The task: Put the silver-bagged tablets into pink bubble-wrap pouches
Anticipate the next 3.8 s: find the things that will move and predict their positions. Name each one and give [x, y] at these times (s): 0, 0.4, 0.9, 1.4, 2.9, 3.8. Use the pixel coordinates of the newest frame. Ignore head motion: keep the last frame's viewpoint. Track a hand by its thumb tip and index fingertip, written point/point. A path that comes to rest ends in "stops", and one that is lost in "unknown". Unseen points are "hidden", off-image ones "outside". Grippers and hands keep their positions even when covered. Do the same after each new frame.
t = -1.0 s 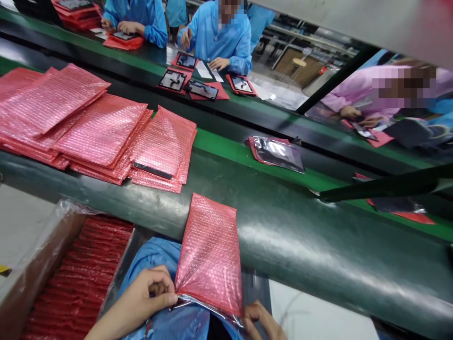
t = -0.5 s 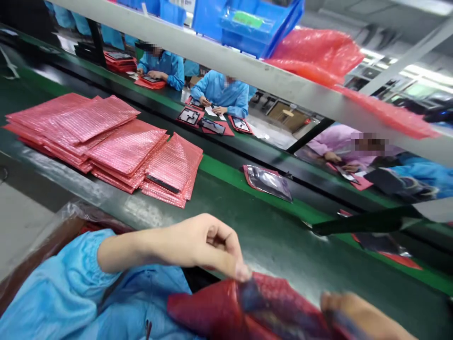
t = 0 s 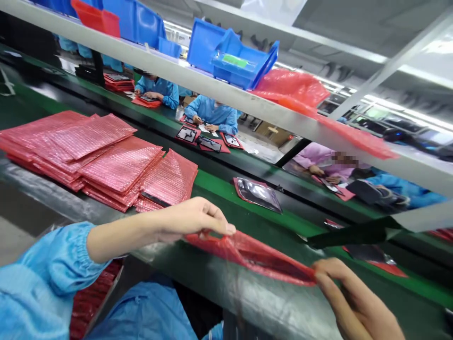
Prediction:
pink bubble-wrap pouch with tablet: [251, 257] [224, 191] [172, 177] stops
pink bubble-wrap pouch: [236, 188] [236, 188] [236, 188] [236, 188] [236, 188] [234, 167]
silver-bagged tablet: [258, 195] [258, 195] [258, 195] [258, 195] [241, 180] [238, 177]
left hand: [247, 238]/[222, 237] [214, 153]/[205, 159] [157, 214]/[156, 219] [166, 227]/[169, 219] [274, 200]/[266, 216] [220, 176]/[212, 167]
right hand: [310, 274]/[309, 279] [268, 175]/[266, 183] [197, 208]/[195, 202] [188, 178]/[195, 167] [249, 189]/[256, 186] [249, 187]/[250, 186]

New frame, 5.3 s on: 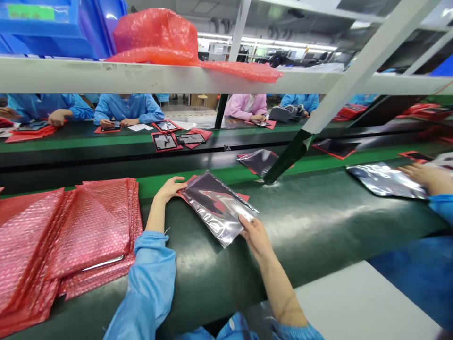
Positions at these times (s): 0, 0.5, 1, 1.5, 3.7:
pink bubble-wrap pouch: [193, 191] [206, 195] [214, 196] [216, 203] [197, 201]
silver-bagged tablet: [218, 207] [235, 221] [257, 229] [266, 242] [247, 246]
left hand: [189, 186]/[185, 180] [199, 191]/[192, 190] [196, 191]/[200, 184] [195, 209]/[202, 202] [192, 238]/[198, 235]
right hand: [239, 216]/[237, 212] [262, 228]/[261, 240] [294, 233]/[291, 243] [297, 254]/[294, 256] [283, 255]/[273, 261]

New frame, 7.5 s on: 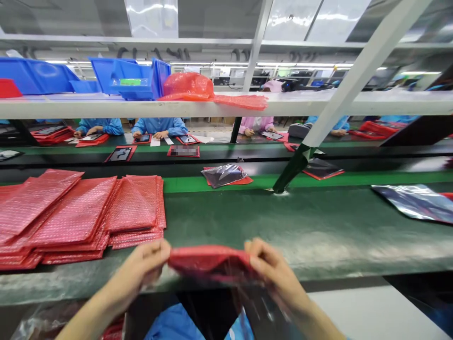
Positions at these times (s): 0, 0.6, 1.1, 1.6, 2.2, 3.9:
pink bubble-wrap pouch: [211, 262] [137, 173] [138, 198] stops
pink bubble-wrap pouch: [241, 180] [241, 180] [241, 180] [241, 180] [214, 178] [206, 197]
silver-bagged tablet: [224, 175] [224, 175] [216, 175] [214, 178] [219, 176] [260, 224]
right hand: [249, 257]/[252, 265] [156, 176]/[161, 181] [209, 188]/[208, 187] [235, 173]/[238, 177] [240, 168]/[240, 172] [274, 230]/[276, 232]

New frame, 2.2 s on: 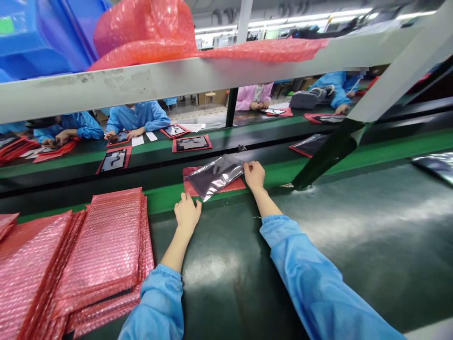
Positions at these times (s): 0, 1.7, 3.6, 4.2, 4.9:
pink bubble-wrap pouch: [212, 186] [205, 223] [216, 229] [214, 229] [215, 224]
silver-bagged tablet: [217, 176] [283, 240] [291, 301] [278, 299] [276, 281]
left hand: [196, 201]/[189, 197] [216, 255]/[215, 244] [224, 261]/[230, 248] [225, 260]/[228, 252] [202, 251]/[201, 251]
right hand: [244, 164]/[244, 169] [320, 270]/[320, 265] [345, 313]/[333, 306] [317, 306]/[303, 305] [328, 310]/[314, 306]

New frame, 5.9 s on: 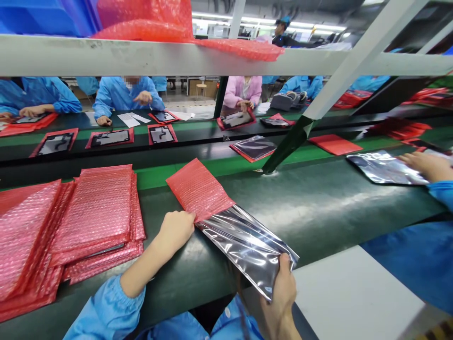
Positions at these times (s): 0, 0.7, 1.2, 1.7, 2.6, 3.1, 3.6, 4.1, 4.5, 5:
pink bubble-wrap pouch: [199, 191] [199, 188] [189, 187] [173, 189] [205, 187] [214, 192] [195, 208] [193, 236] [203, 241] [203, 242]
silver-bagged tablet: [247, 248] [245, 240] [242, 247] [238, 255] [250, 246] [255, 239] [219, 286] [214, 312] [215, 328] outside
left hand: [189, 223]/[189, 224] [201, 219]/[200, 225] [205, 212]/[202, 206] [201, 199]/[202, 199] [195, 211]/[198, 201] [213, 226]/[209, 224] [189, 228]/[189, 231] [185, 274]/[186, 268] [186, 285]/[175, 268] [188, 285]/[180, 273]

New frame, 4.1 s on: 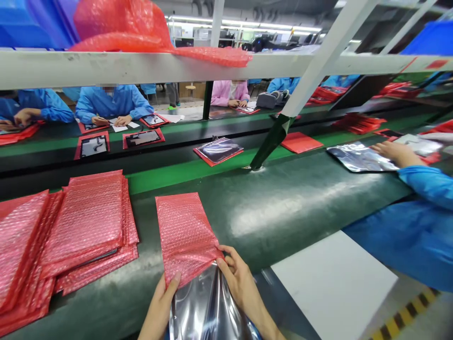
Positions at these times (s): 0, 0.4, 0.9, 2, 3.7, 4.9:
pink bubble-wrap pouch: [186, 236] [196, 237] [195, 236] [195, 236] outside [108, 182]
silver-bagged tablet: [209, 307] [210, 322] [212, 335] [213, 330] hidden hidden
left hand: [179, 274]/[181, 268] [181, 284]/[170, 269] [183, 283]/[175, 273] [172, 282]/[171, 289] outside [19, 147]/[7, 156]
right hand: [219, 257]/[217, 250] [228, 268]/[226, 273] [227, 271]/[226, 280] [231, 275]/[226, 277] outside [102, 139]/[124, 148]

